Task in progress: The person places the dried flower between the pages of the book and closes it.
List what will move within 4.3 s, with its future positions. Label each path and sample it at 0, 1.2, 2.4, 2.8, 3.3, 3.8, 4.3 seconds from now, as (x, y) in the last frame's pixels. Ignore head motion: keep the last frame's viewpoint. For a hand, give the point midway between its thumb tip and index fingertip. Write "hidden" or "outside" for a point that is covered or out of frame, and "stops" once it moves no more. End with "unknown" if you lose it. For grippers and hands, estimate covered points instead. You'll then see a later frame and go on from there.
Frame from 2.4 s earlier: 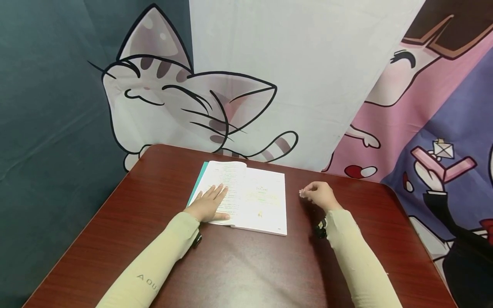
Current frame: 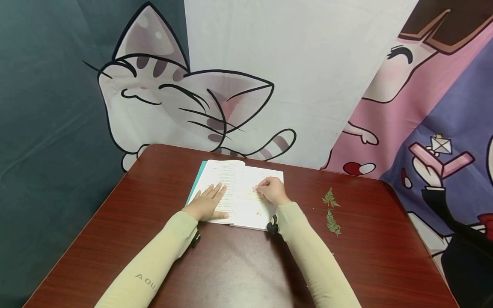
right hand: (257, 189) (276, 188) (283, 190) (284, 188) (282, 185) (273, 177) (252, 179)

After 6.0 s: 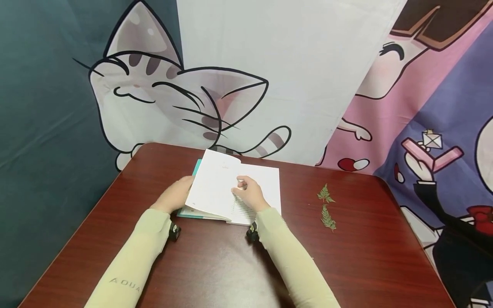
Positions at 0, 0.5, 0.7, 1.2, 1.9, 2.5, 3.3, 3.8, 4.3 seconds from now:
left hand: (200, 182) (214, 177) (222, 188) (223, 195) (220, 197) unknown
right hand: (234, 184) (233, 184) (233, 184) (233, 184) (243, 189) (288, 184) (330, 193) (328, 202) (327, 203)

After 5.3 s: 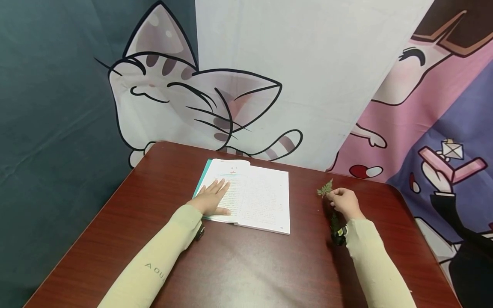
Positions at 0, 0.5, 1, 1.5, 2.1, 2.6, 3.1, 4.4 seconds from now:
triangular green fern leaf: (326, 189) (315, 183) (299, 182) (278, 185) (257, 187) (253, 189) stops
right hand: (329, 197) (319, 189) (303, 189) (283, 191) (262, 193) (257, 193) (257, 196) (287, 194)

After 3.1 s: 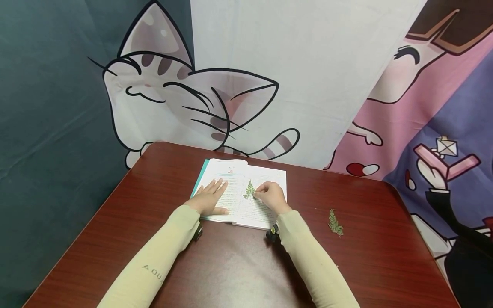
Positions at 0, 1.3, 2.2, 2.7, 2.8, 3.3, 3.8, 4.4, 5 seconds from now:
right hand: (255, 195) (285, 193) (286, 192) (288, 191) (288, 191) (284, 185) (279, 178) (258, 181) (246, 186)

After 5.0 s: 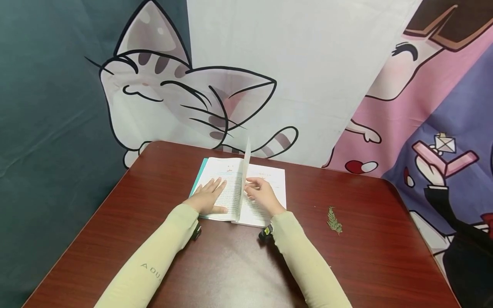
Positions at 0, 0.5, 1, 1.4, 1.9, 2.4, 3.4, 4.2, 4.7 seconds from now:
right hand: (245, 184) (241, 187) (240, 187) (240, 187) (240, 187) (241, 187) (275, 184) (321, 199) (338, 211)

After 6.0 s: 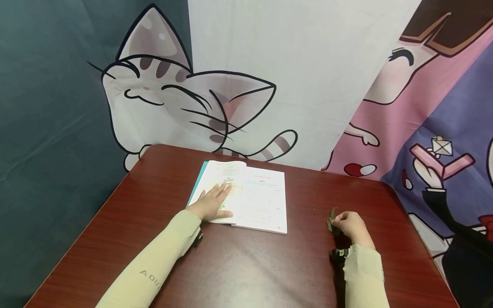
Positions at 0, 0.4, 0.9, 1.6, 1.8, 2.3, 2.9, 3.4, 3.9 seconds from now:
narrow green fern sprig: (333, 222) (330, 217) (318, 209) (296, 199) (288, 197) (273, 193) (258, 191) (251, 193) (249, 195)
right hand: (337, 226) (332, 219) (322, 208) (298, 197) (290, 195) (273, 190) (259, 191) (251, 192) (249, 194)

